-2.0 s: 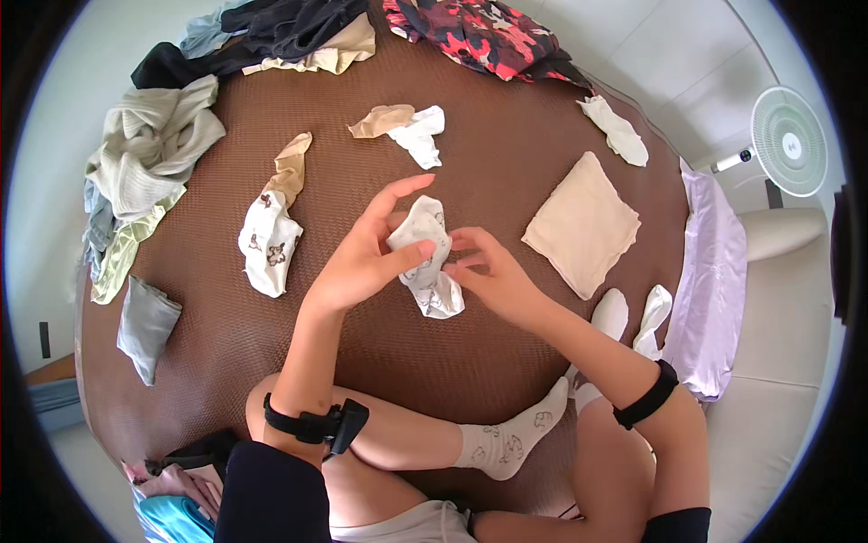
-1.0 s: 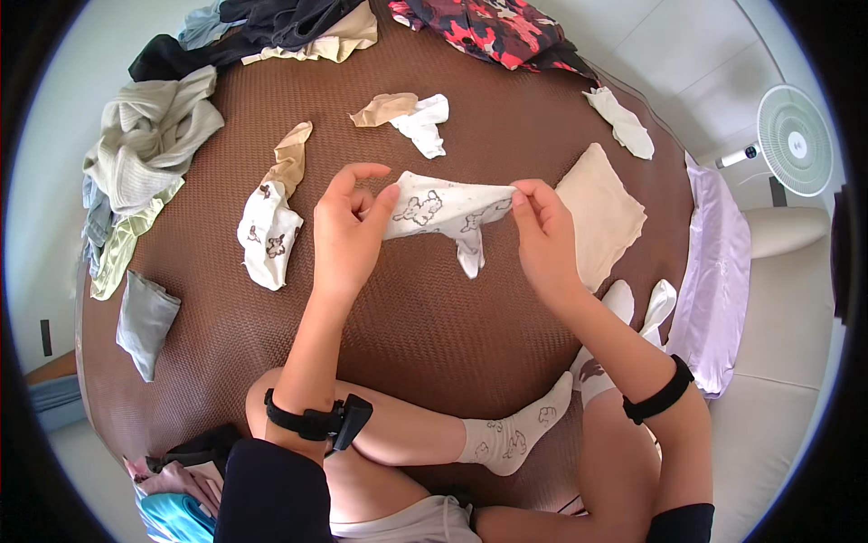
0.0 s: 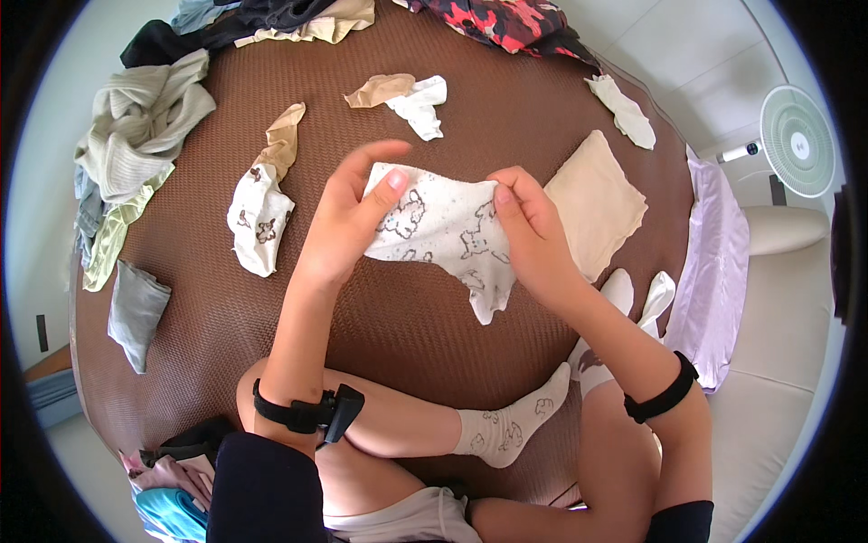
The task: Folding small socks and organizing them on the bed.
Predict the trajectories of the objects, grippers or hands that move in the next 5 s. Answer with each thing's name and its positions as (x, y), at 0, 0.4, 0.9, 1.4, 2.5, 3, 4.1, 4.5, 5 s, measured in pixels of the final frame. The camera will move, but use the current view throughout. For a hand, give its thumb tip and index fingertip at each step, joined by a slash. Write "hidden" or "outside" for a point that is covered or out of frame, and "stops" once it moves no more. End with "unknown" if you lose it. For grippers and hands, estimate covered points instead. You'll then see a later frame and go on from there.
white bunny-print sock: (448, 227) (446, 226) (449, 215) (454, 248) (437, 250) (455, 275) (451, 237) stops
left hand: (401, 166)/(411, 158) (396, 165)/(402, 172) (391, 164)/(398, 170) (399, 179)/(402, 184) (362, 226)/(360, 213) (438, 252)/(456, 238) unknown
right hand: (496, 190)/(479, 198) (495, 194)/(488, 211) (515, 179)/(489, 201) (486, 232)/(464, 253) (492, 261)/(499, 271) (477, 263)/(478, 267) (526, 233)/(498, 243) (506, 271)/(509, 272) (498, 282)/(515, 280)

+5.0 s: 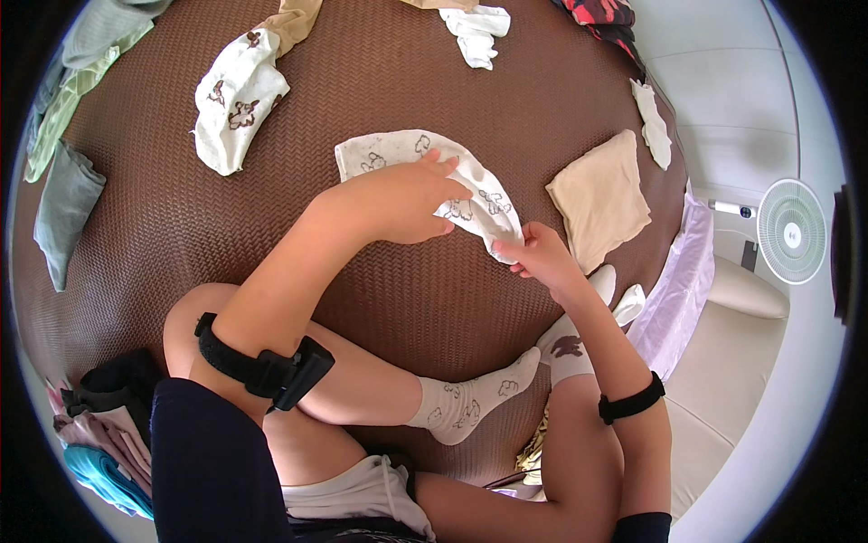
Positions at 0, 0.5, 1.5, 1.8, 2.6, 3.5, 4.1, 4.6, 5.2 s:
left hand: (444, 227)/(460, 193) (424, 243)/(446, 226) stops
right hand: (496, 246)/(513, 248) (527, 223)/(532, 241) (525, 229)/(532, 227) (512, 258)/(509, 242) (521, 254)/(516, 241) (513, 260)/(505, 236) (522, 258)/(517, 241) (527, 256)/(528, 243) (534, 248)/(531, 235)

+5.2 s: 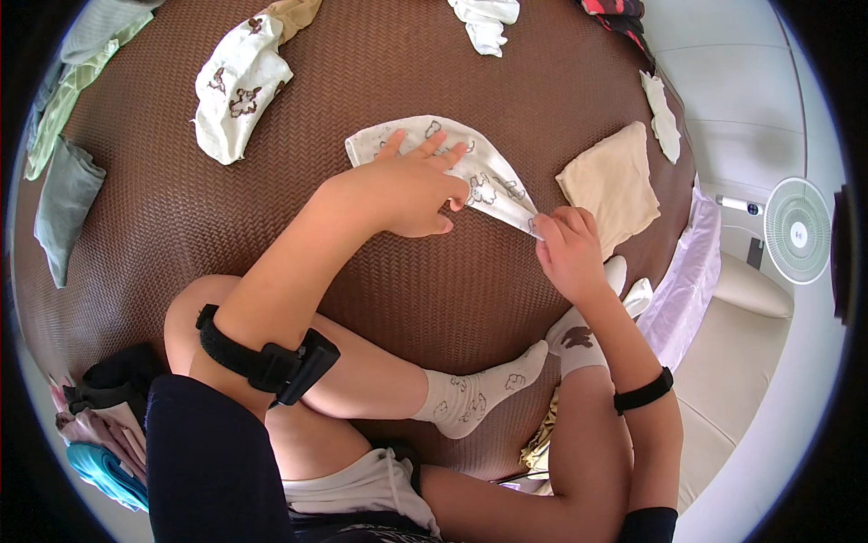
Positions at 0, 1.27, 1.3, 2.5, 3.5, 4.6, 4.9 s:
white bunny-print sock: (471, 166) (472, 165) (472, 165) (469, 167) (451, 172) stops
white bunny-print sock: (240, 88) (240, 88) (240, 88) (240, 88) (237, 107) (440, 184) (517, 182)
left hand: (438, 228)/(446, 211) (438, 232)/(460, 211) (437, 232)/(459, 210) (438, 235)/(454, 219) (318, 91)/(322, 54) (468, 125)/(529, 95) (532, 161)/(526, 150)
right hand: (542, 240)/(540, 226) (485, 242)/(478, 205) (478, 243)/(472, 199) (488, 254)/(533, 193) (454, 272)/(478, 187) (513, 178)/(494, 141) (622, 124)/(559, 120)

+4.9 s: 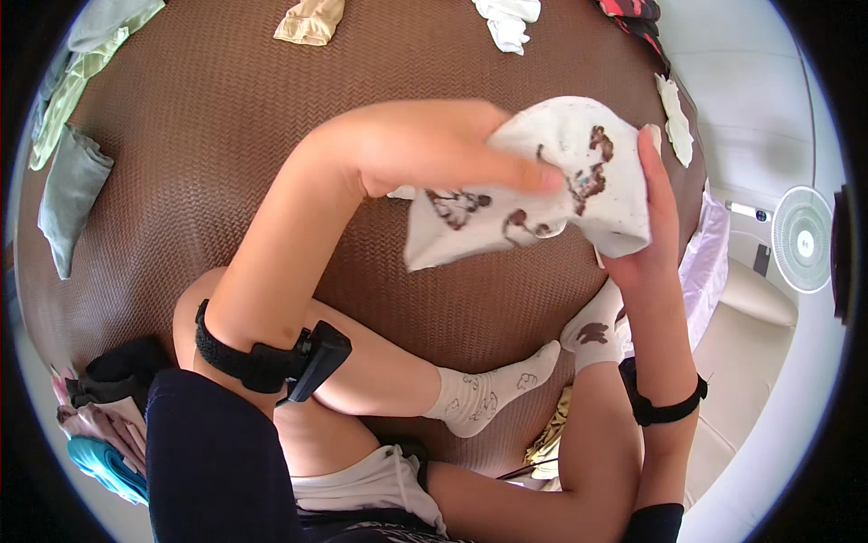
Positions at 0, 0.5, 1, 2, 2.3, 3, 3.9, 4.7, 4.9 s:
white bunny-print sock: (549, 183) (549, 109) (558, 120) (550, 153) (548, 144) (538, 164) (556, 207) (560, 182) (554, 172)
left hand: (566, 164)/(554, 151) (479, 52)/(501, 61) (553, 106)/(545, 65) (519, 138)/(538, 132) (520, 127)/(550, 121) (529, 124)/(528, 110) (546, 142)/(549, 136) (526, 150)/(545, 136) (506, 144)/(520, 138)
right hand: (648, 130)/(586, 122) (638, 141)/(622, 141) (600, 151)/(580, 117) (546, 190)/(573, 140) (559, 180)/(580, 126) (564, 194)/(545, 148) (644, 191)/(540, 161) (607, 166)/(558, 140) (600, 160)/(552, 142)

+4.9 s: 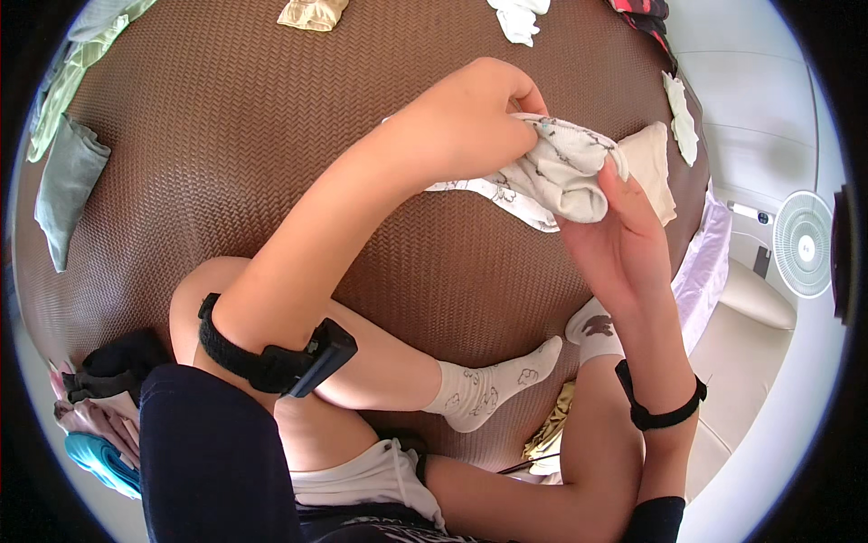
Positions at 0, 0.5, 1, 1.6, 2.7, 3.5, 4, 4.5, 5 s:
white bunny-print sock: (567, 167) (563, 221) (554, 201) (568, 220) (558, 238) (555, 239) (546, 212) (575, 222) (564, 209)
left hand: (517, 136)/(530, 131) (530, 163)/(549, 156) (532, 163)/(544, 154) (531, 188)/(540, 170) (531, 189)/(548, 174) (526, 190)/(550, 173) (508, 174)/(538, 159) (535, 178)/(544, 166) (534, 168)/(528, 159)
right hand: (613, 156)/(565, 136) (642, 185)/(550, 169) (604, 180)/(542, 153) (604, 191)/(556, 171) (620, 234)/(544, 170) (597, 272)/(536, 168) (547, 228)/(528, 160) (613, 203)/(551, 176) (613, 172)/(562, 161)

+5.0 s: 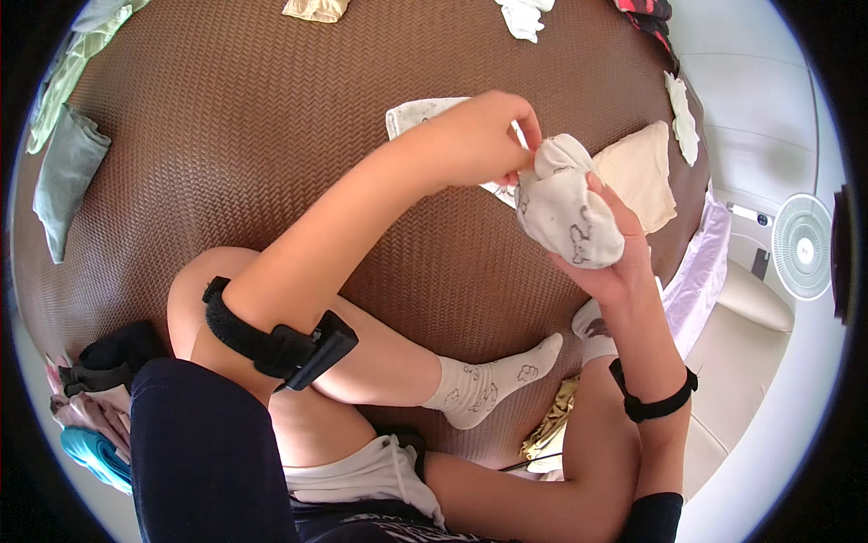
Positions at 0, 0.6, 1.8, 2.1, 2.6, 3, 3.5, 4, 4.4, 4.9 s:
white bunny-print sock: (567, 204) (525, 142) (533, 111) (525, 111) (542, 77) (536, 121) (499, 152) (521, 138) (536, 121) (536, 164)
left hand: (537, 163)/(531, 154) (514, 83)/(511, 97) (464, 24)/(454, 26) (448, 15)/(447, 35) (423, 3)/(440, 15) (483, 44)/(486, 51) (444, 95)/(435, 45) (455, 110)/(438, 84) (488, 81)/(462, 72) (548, 136)/(557, 128)
right hand: (616, 168)/(566, 155) (601, 155)/(566, 156) (603, 156)/(591, 152) (595, 161)/(581, 160) (653, 147)/(632, 133) (628, 157)/(603, 152) (542, 189)/(540, 186) (587, 169)/(583, 169) (591, 173)/(591, 172) (566, 165)/(578, 116)

